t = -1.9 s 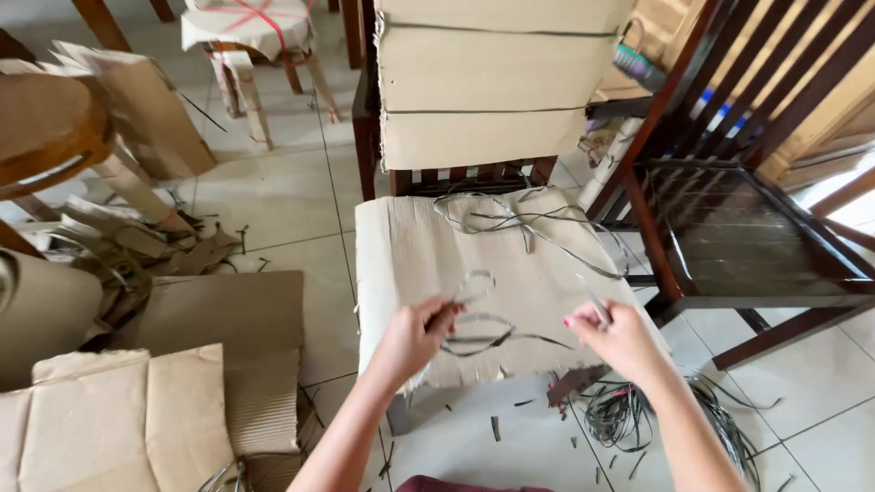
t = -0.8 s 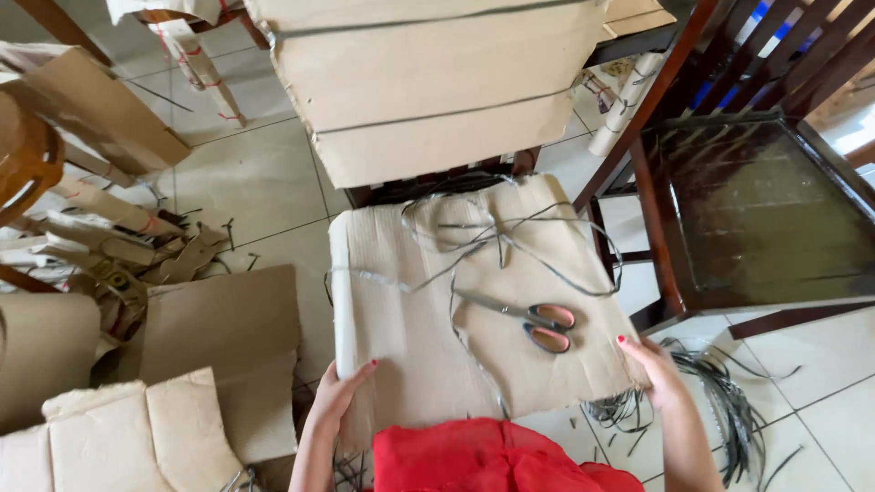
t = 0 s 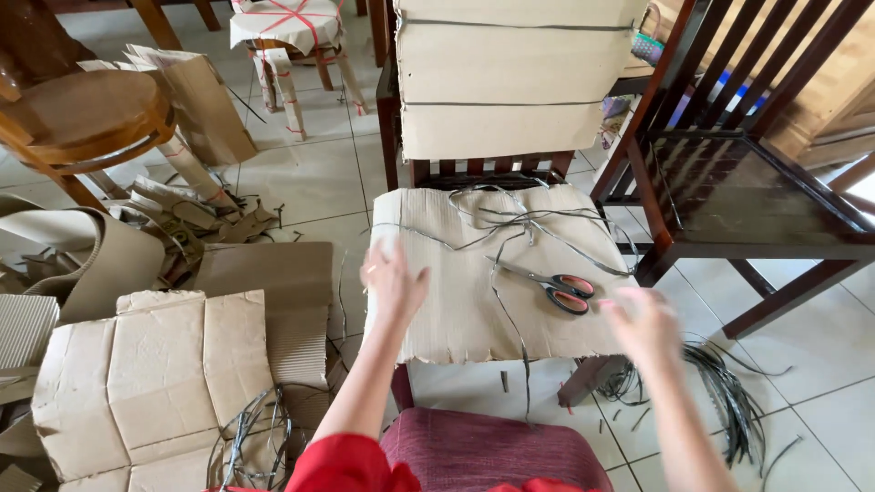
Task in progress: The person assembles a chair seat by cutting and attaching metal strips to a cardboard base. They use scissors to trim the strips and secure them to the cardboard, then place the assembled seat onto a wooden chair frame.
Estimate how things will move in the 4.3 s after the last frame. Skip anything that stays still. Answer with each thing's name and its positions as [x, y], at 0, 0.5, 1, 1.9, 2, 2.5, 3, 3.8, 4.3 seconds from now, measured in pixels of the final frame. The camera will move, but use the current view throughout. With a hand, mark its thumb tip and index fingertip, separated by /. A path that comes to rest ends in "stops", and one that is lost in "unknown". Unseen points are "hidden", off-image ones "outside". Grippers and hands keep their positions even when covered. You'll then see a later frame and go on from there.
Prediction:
corrugated cardboard seat sheet: [495, 276] [495, 276] [495, 276] [495, 253] stops
long dark shiny strip: [492, 280] [528, 294] [491, 259] [465, 257] [460, 253] [456, 264] [442, 265] [444, 285] [454, 241]
left hand: [426, 271]/[395, 240] [458, 263]/[445, 221] [420, 269]/[420, 265] [428, 291]/[428, 284] [427, 282]/[428, 276] [437, 276]/[436, 270] [359, 263]/[360, 260] [337, 287]/[339, 282] [345, 293]/[347, 287]
right hand: [610, 306]/[619, 290] [570, 333]/[568, 333] [686, 290]/[690, 286] [488, 300]/[494, 281] [487, 293]/[492, 274] [470, 272]/[462, 271] [520, 233]/[513, 235] [548, 248]/[538, 239] [601, 421]/[597, 409]

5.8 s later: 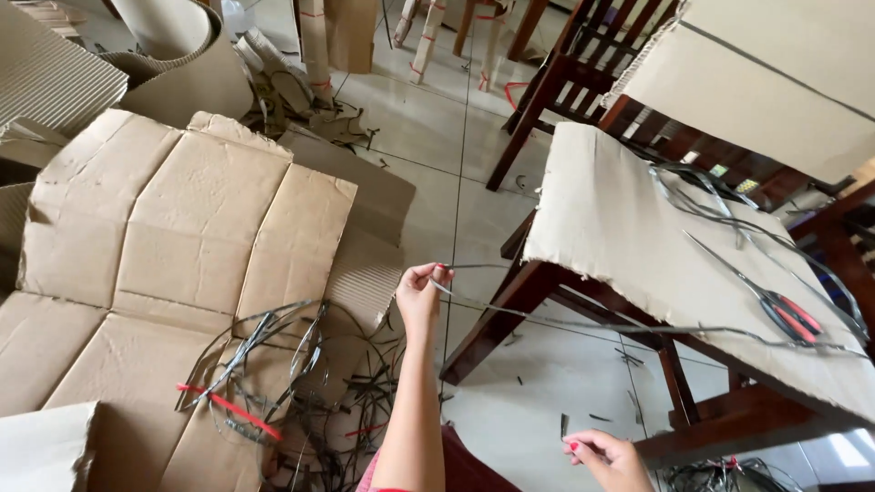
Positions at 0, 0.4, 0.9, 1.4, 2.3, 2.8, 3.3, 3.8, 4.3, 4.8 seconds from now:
long dark shiny strip: [574, 324] [579, 335] [563, 330] [582, 295] [596, 310] [594, 312] [599, 330] [598, 327] [566, 302] [557, 281]
left hand: [438, 265]/[435, 268] [469, 289]/[466, 289] [474, 314]/[461, 303] [601, 392]/[583, 372] [610, 370]/[606, 366] [605, 368]/[602, 369] [622, 373]/[607, 348] [605, 356]/[605, 357] [595, 356]/[597, 358] [581, 357]/[585, 367]
right hand: [578, 446]/[565, 442] [538, 364]/[536, 372] [579, 368]/[575, 362] [690, 459]/[687, 448] [661, 396]/[630, 405] [654, 380]/[640, 375] [661, 406]/[647, 401] [712, 444]/[745, 424] outside/[716, 453] outside

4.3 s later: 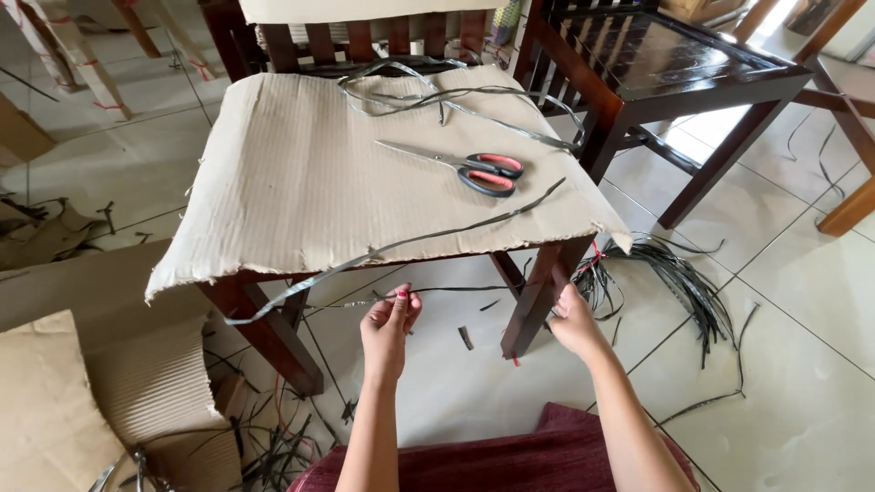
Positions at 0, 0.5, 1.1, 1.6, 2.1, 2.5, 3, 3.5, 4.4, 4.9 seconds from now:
long dark shiny strip: [362, 258] [320, 256] [297, 248] [149, 241] [275, 144] [306, 185] [320, 187] stops
left hand: [402, 293]/[410, 290] [388, 307]/[399, 311] [376, 296]/[388, 292] [362, 296]/[371, 299] [388, 298]/[394, 302] [424, 315]/[429, 320] [439, 313]/[442, 315] [447, 314]/[448, 312] [453, 411]/[447, 393] [437, 440]/[430, 426]
right hand: [558, 326]/[558, 278] [574, 314]/[571, 309] [337, 236]/[345, 232] [205, 162]/[214, 164] [472, 132]/[467, 147] [572, 180]/[567, 194] [601, 207]/[593, 204] [590, 217]/[585, 205] [593, 227]/[589, 211] [602, 231]/[607, 204]

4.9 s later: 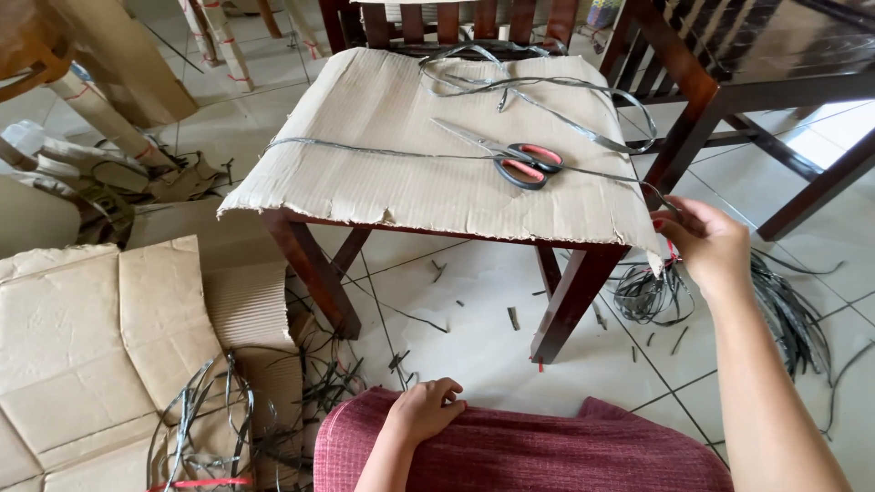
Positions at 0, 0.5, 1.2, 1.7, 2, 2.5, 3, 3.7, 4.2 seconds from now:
long looped dark shiny strip: [509, 83] [509, 83] [510, 84] [574, 61] [598, 86] [663, 128] [618, 337] [572, 359] [579, 362]
left hand: [463, 404]/[459, 391] [460, 407]/[458, 395] [461, 405]/[462, 395] [460, 397]/[465, 389] [463, 400]/[461, 388] [465, 405]/[463, 394] [470, 412]/[463, 421] [433, 353]/[447, 353] [431, 372]/[436, 347]
right hand: [658, 225]/[668, 198] [732, 233]/[738, 221] [532, 89]/[519, 95] [617, 21]/[596, 26] [671, 9]/[661, 10] [772, 46]/[746, 35] [661, 424]/[646, 407] [515, 411]/[512, 412] [516, 412]/[513, 411]

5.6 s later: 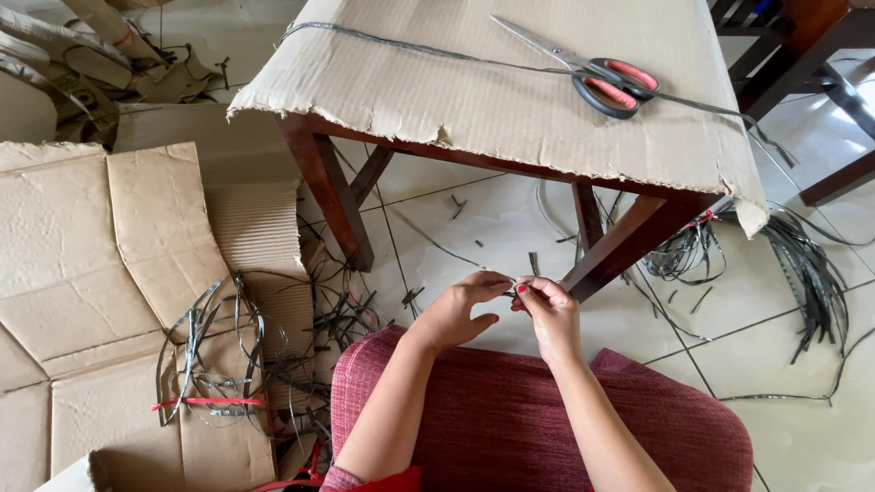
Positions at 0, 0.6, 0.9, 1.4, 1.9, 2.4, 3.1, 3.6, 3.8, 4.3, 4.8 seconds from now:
long dark shiny strip: [424, 49] [421, 49] [433, 52] [399, 247] [373, 264] [293, 272] [301, 273] [324, 272] [327, 281] [315, 271] [312, 271]
left hand: [496, 318]/[510, 286] [492, 288]/[497, 301] [499, 296]/[501, 299] [454, 283]/[463, 293] [425, 342]/[424, 332] [324, 326]/[331, 321] [334, 315]/[353, 299] [317, 287]/[322, 270] [260, 285]/[262, 270] [262, 340]/[277, 342] [374, 296]/[372, 295]
right hand: [520, 285]/[520, 278] [503, 304]/[498, 303] [501, 308]/[494, 307] [479, 323]/[479, 295] [446, 322]/[442, 319] [390, 346]/[386, 342] [393, 349]/[389, 344] [404, 345]/[400, 341] [408, 349]/[402, 342] [403, 344]/[399, 340] [402, 343]/[398, 340]

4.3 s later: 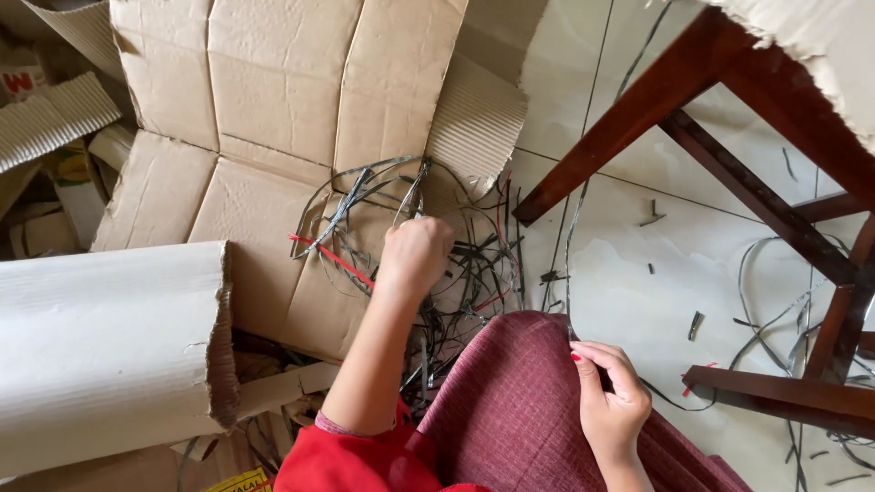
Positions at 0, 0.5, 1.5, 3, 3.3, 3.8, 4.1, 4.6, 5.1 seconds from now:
long dark shiny strip: [570, 239] [567, 238] outside outside outside outside outside outside outside
short dark shiny strip: hidden [514, 270] [767, 342] [710, 338] [702, 326] [698, 328] [740, 297] [665, 304] [760, 295]
left hand: [424, 247]/[435, 258] [516, 254]/[509, 249] [705, 326]/[732, 336] [804, 398]/[792, 423] [795, 388]/[783, 403] [790, 388]/[782, 405] [807, 394]/[772, 418] [693, 392]/[674, 396] [786, 386]/[797, 378]
right hand: [577, 354]/[576, 348] [573, 351]/[572, 346] [799, 393]/[793, 391] [835, 412]/[843, 417] [816, 428]/[871, 417] [795, 419]/[814, 413] [783, 421]/[798, 424] [718, 406]/[722, 416] [775, 383]/[774, 395]

